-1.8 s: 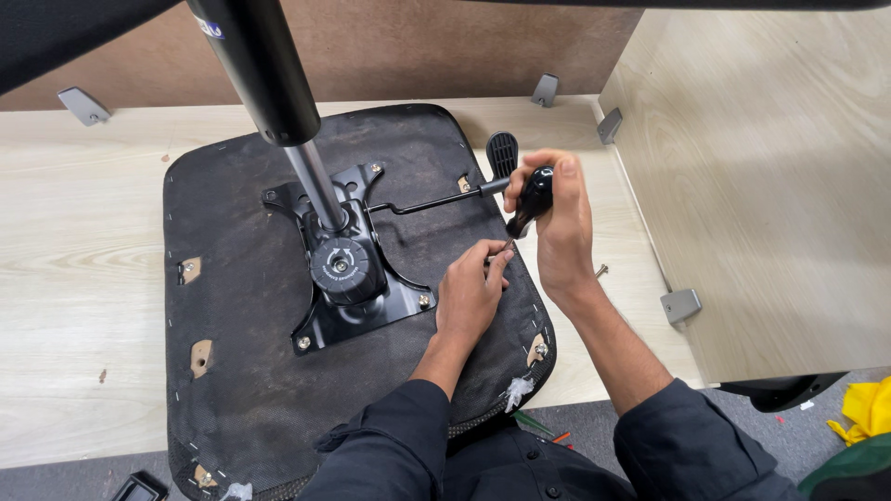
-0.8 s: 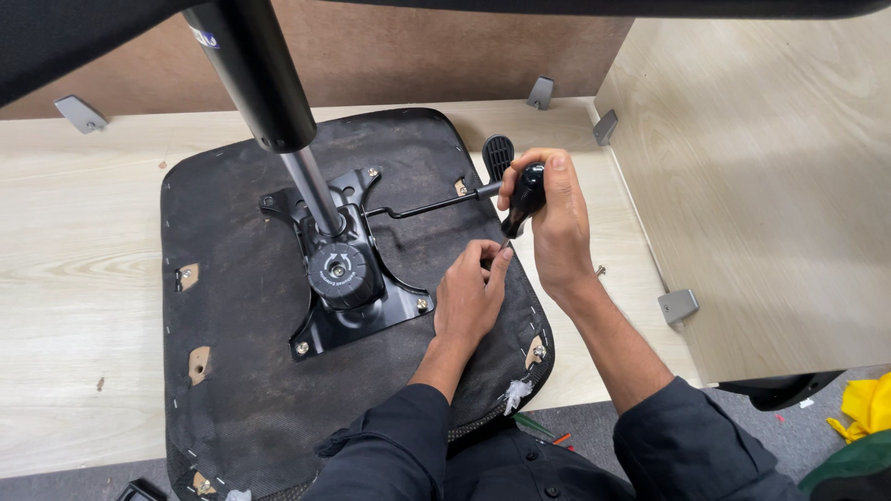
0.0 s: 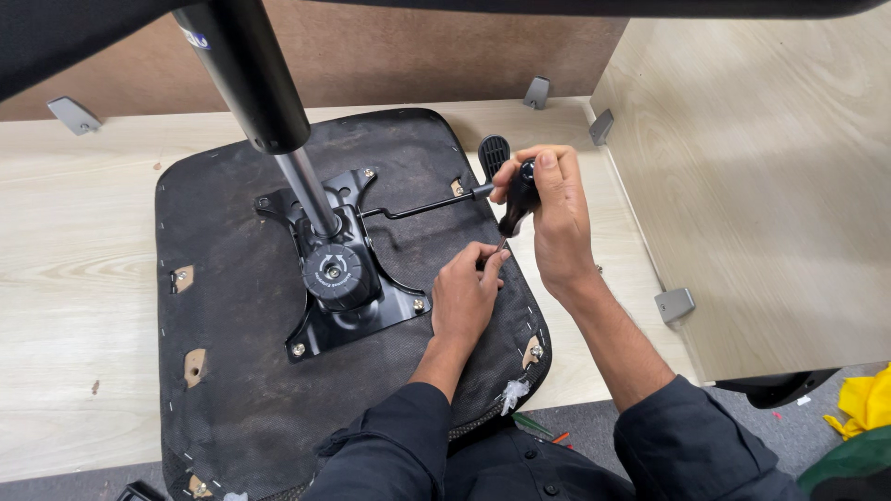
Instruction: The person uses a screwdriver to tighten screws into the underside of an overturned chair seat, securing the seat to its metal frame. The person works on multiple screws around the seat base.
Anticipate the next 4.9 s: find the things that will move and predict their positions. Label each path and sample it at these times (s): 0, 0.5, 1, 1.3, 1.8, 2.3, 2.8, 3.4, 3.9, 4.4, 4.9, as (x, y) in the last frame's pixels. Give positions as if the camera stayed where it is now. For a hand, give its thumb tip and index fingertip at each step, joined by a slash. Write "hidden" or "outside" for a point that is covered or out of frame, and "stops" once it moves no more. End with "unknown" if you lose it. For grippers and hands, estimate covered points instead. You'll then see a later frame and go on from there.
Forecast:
black-handled screwdriver: (517, 206) (518, 210) (518, 208) (518, 205) (517, 206) (512, 208) (511, 209) (522, 209) (573, 210) (618, 242) (596, 267)
silver screw: (536, 352) (536, 352) (536, 352) (536, 352) (536, 352) (536, 352) (536, 352) (536, 352) (536, 352) (533, 339) (530, 327)
left hand: (505, 255)/(497, 258) (505, 255)/(499, 255) (504, 256)/(495, 259) (503, 252)/(490, 242) (505, 254)/(493, 251) (504, 254)/(494, 252) (508, 254)/(497, 261) (505, 260)/(494, 254) (499, 263)/(486, 238) (540, 338)/(521, 308) (536, 334)/(524, 328)
right hand: (552, 155)/(520, 165) (547, 161)/(529, 167) (548, 160)/(533, 165) (557, 159)/(514, 165) (553, 164)/(515, 172) (540, 165)/(519, 174) (533, 162)/(516, 168) (551, 163)/(539, 162) (647, 168)/(596, 171) (709, 205)/(637, 214) (671, 222)/(609, 234)

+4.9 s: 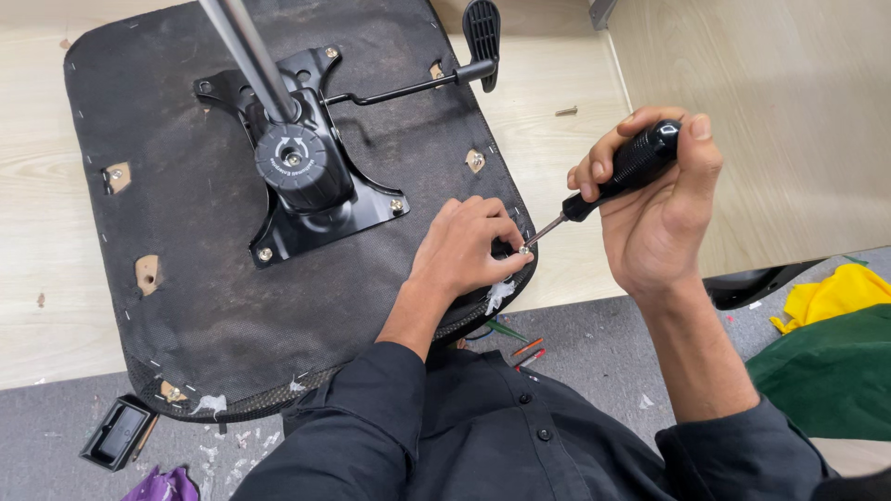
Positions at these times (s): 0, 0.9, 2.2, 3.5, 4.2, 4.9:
black-handled screwdriver: (610, 184) (597, 205) (567, 221) (598, 217) (589, 189) (593, 195)
black office chair seat with gas lift: (301, 199) (301, 199) (317, 212) (318, 214) (323, 206) (323, 206)
silver screw: (523, 250) (516, 253) (535, 266) (535, 266) (531, 250) (532, 248)
left hand: (527, 258)/(514, 252) (527, 260)/(521, 252) (360, 163)/(334, 142) (332, 156)/(312, 135) (523, 252)/(522, 240) (528, 257)/(521, 244)
right hand: (710, 129)/(630, 144) (686, 151)/(608, 175) (581, 177)/(559, 191) (664, 180)/(600, 196) (663, 137)/(598, 149) (662, 132)/(592, 164)

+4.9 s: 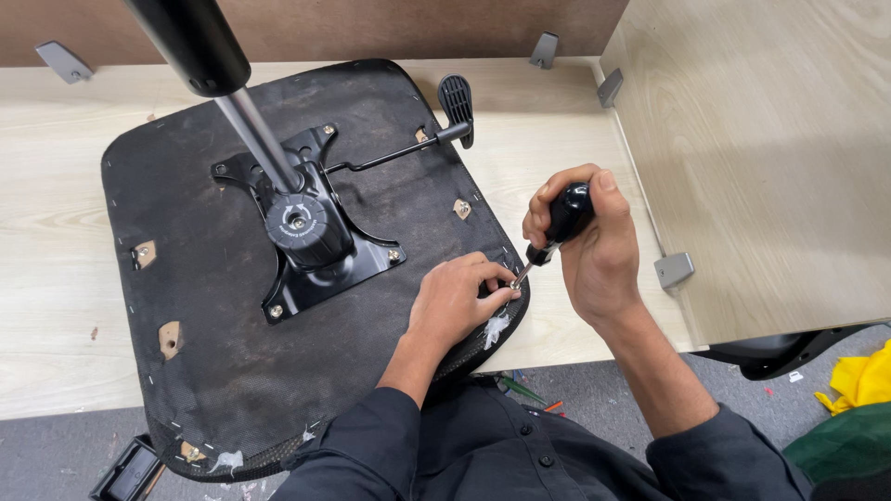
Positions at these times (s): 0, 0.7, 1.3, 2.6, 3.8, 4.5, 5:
right hand: (607, 171)/(553, 203) (602, 182)/(573, 188) (594, 191)/(578, 192) (597, 178)/(554, 192) (596, 173)/(553, 188) (575, 173)/(556, 178) (576, 180)/(557, 182)

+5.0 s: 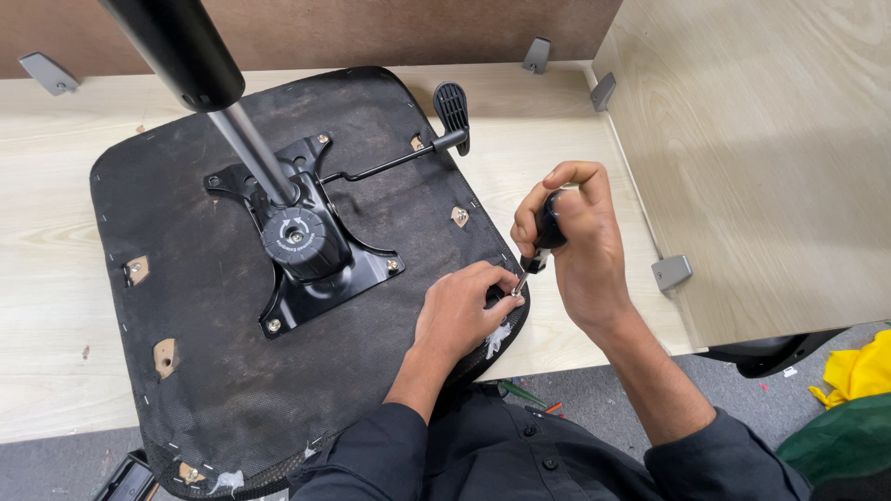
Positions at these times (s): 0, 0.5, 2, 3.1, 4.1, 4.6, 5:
right hand: (570, 188)/(551, 189) (592, 191)/(542, 186) (589, 187)/(541, 204) (587, 184)/(541, 204) (569, 188)/(549, 199) (569, 188)/(559, 193) (600, 179)/(556, 184)

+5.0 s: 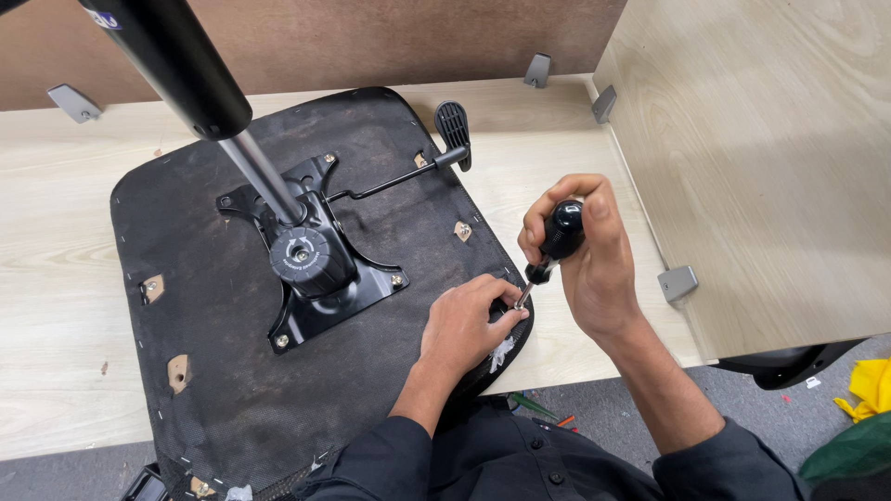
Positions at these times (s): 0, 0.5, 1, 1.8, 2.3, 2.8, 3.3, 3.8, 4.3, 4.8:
right hand: (598, 195)/(556, 200) (591, 193)/(549, 212) (596, 191)/(546, 212) (573, 202)/(567, 201) (571, 207)/(567, 199) (594, 199)/(553, 207) (592, 191)/(543, 215) (591, 193)/(548, 211) (575, 200)/(548, 210) (577, 199)/(563, 205)

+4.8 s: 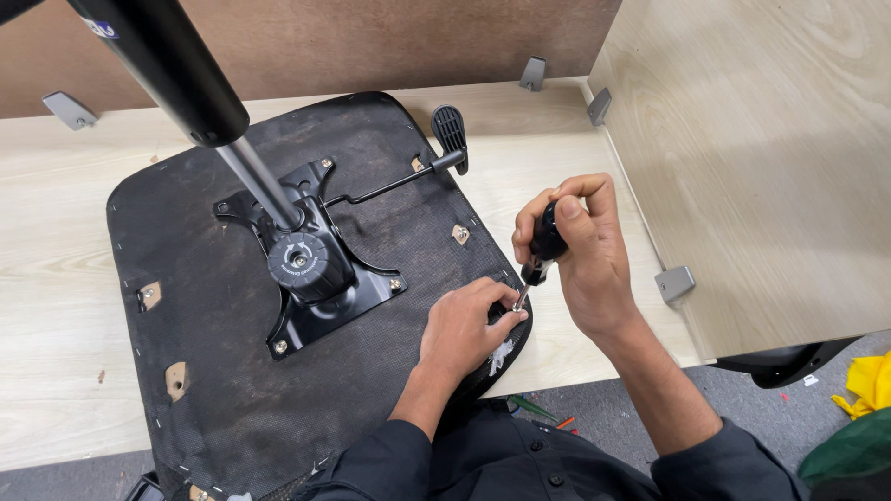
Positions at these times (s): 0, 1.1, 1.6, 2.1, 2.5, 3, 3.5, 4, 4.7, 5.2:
right hand: (572, 201)/(557, 206) (563, 202)/(550, 203) (588, 193)/(536, 211) (573, 196)/(533, 214) (567, 201)/(555, 206) (597, 205)/(553, 205) (581, 201)/(533, 218) (581, 203)/(531, 222) (581, 200)/(538, 221) (571, 203)/(539, 217)

